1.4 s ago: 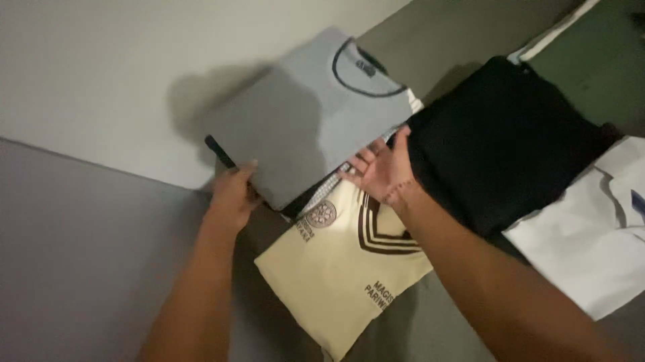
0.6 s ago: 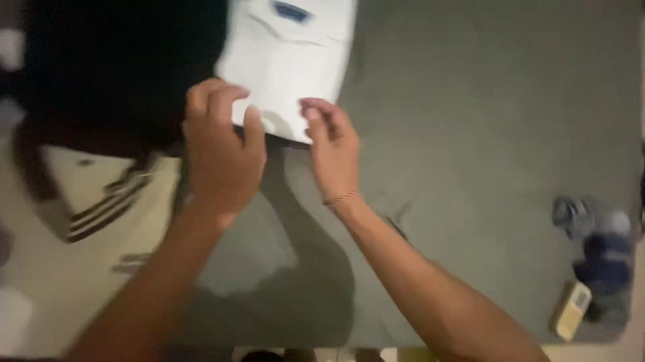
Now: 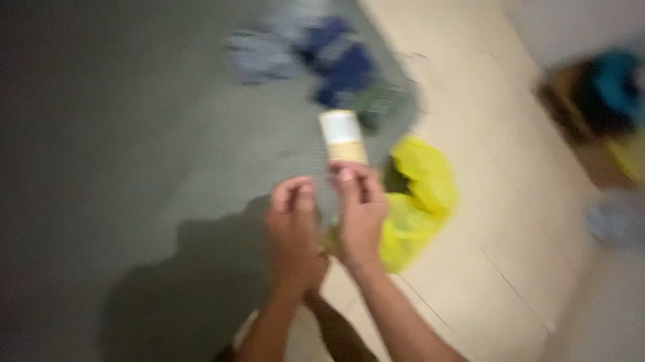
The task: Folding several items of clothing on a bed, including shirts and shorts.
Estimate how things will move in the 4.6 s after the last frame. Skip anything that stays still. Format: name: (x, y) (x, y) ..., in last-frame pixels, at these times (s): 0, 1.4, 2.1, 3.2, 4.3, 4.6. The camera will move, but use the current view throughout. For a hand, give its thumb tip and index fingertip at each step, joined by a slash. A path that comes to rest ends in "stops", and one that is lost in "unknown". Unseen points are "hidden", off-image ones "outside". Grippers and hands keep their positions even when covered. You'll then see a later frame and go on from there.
navy blue shorts: hidden (394, 217) (378, 212) (418, 221) (108, 297) (139, 309)
yellow plastic bag: (413, 206) (413, 204) (432, 198) (435, 286) stops
left hand: (305, 188)/(311, 184) (406, 237)/(403, 235) (371, 190)/(366, 196) (374, 197)/(371, 213) outside/(78, 263) (80, 307)/(88, 267)
right hand: (349, 172)/(341, 167) (395, 274)/(392, 275) (369, 228)/(376, 230) (423, 217)/(418, 210) (167, 213)/(131, 193) (194, 250)/(176, 230)

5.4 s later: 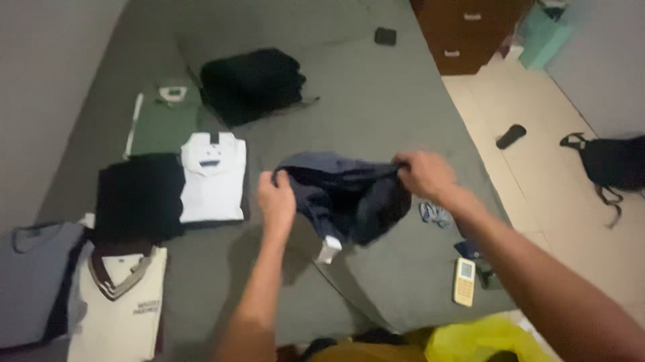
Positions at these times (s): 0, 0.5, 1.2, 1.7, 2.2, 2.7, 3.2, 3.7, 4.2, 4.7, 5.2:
navy blue shorts: (341, 198) (337, 230) (298, 211) (303, 235) (295, 241) (330, 221) (321, 220) (333, 169) (352, 193) (335, 157) (331, 219)
left hand: (280, 171)/(278, 175) (318, 246)/(312, 217) (205, 195)/(205, 186) (225, 206)/(216, 198) (222, 211)/(216, 204) (244, 209)/(258, 205) (249, 208)/(232, 216) (257, 159)/(252, 146) (273, 180)/(269, 172) (262, 145)/(256, 127) (282, 305)/(288, 295)
right hand: (400, 174)/(394, 162) (362, 183)/(358, 166) (366, 165)/(347, 153) (386, 200)/(373, 202) (398, 209)/(407, 207) (423, 172)/(423, 171) (416, 182)/(424, 184) (421, 160)/(428, 158) (452, 169)/(461, 170) (431, 134)/(434, 124) (407, 276)/(401, 263)

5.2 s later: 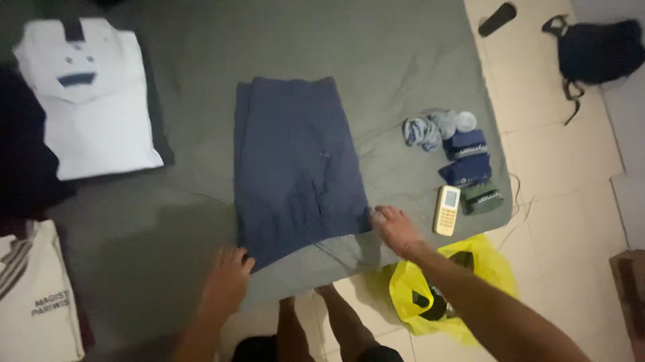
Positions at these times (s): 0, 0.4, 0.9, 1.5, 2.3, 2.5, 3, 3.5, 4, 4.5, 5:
navy blue shorts: (298, 169) (294, 181) (287, 175) (259, 190) (295, 171) (283, 176) (292, 191) (293, 195) (289, 205) (292, 198) (287, 198)
left hand: (243, 270)/(249, 257) (296, 274)/(302, 273) (307, 233)/(314, 227) (212, 239)/(202, 236) (230, 226)/(223, 227) (222, 235)/(212, 234) (223, 231)/(216, 238) (275, 195)/(264, 172) (230, 167)/(226, 159) (221, 160)/(214, 156) (215, 150)/(211, 149)
right hand: (382, 226)/(376, 213) (362, 226)/(367, 220) (349, 241)/(342, 244) (324, 132)/(315, 134) (372, 192)/(366, 195) (372, 193)/(368, 193) (383, 201)/(383, 205) (276, 207)/(275, 183) (344, 156)/(347, 146) (347, 151)/(347, 140) (352, 141)/(358, 142)

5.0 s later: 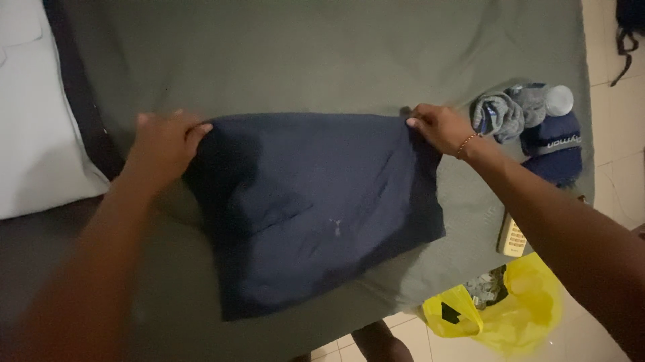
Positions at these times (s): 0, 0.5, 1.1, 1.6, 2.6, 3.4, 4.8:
navy blue shorts: (312, 203) (316, 198) (316, 198) (314, 181) (294, 173) (275, 194) (285, 200)
left hand: (206, 131)/(199, 127) (250, 137)/(238, 117) (281, 152)/(258, 117) (303, 231)/(287, 197) (310, 221)/(294, 205) (258, 172)/(250, 179) (306, 194)/(296, 165)
right hand: (408, 123)/(414, 122) (394, 133)/(402, 117) (401, 152)/(418, 123) (385, 185)/(393, 156) (400, 180)/(417, 175) (264, 235)/(265, 189) (320, 200)/(311, 172)

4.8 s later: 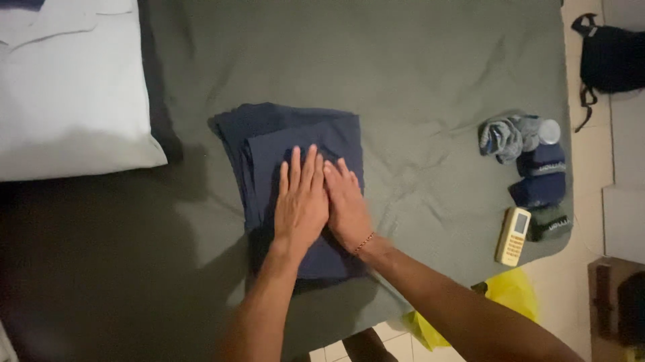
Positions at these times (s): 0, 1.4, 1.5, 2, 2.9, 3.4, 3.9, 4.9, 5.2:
navy blue shorts: (300, 189) (293, 168) (292, 160) (300, 160) (305, 149) (312, 170) (312, 175) (291, 243) (257, 268)
left hand: (321, 185)/(314, 157) (351, 133)/(328, 98) (349, 127)/(328, 94) (343, 106)/(340, 103) (295, 200)/(275, 177) (284, 214)/(246, 214) (275, 233)/(276, 235) (227, 288)/(242, 262) (207, 316)/(179, 288)
right hand: (332, 193)/(327, 165) (312, 295)/(311, 255) (311, 289)/(310, 250) (318, 291)/(313, 252) (319, 183)/(312, 154) (355, 143)/(368, 137) (340, 193)/(341, 196) (335, 129)/(310, 137) (313, 128)/(286, 138)

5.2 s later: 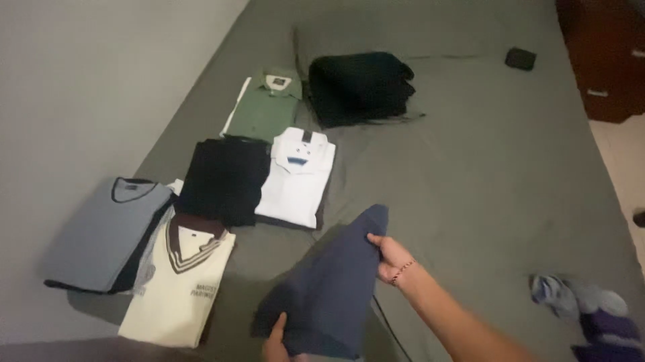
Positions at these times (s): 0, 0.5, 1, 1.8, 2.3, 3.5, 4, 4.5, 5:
navy blue shorts: (328, 292) (278, 269) (315, 295) (220, 230) (208, 172) (203, 157) hidden hidden hidden
left hand: (292, 327)/(283, 307) (232, 302)/(250, 303) unknown
right hand: (368, 232)/(357, 237) (326, 215)/(315, 219) (347, 273)/(346, 282) (288, 175)/(279, 175) (241, 181)/(244, 188) (324, 218)/(321, 219) outside outside outside

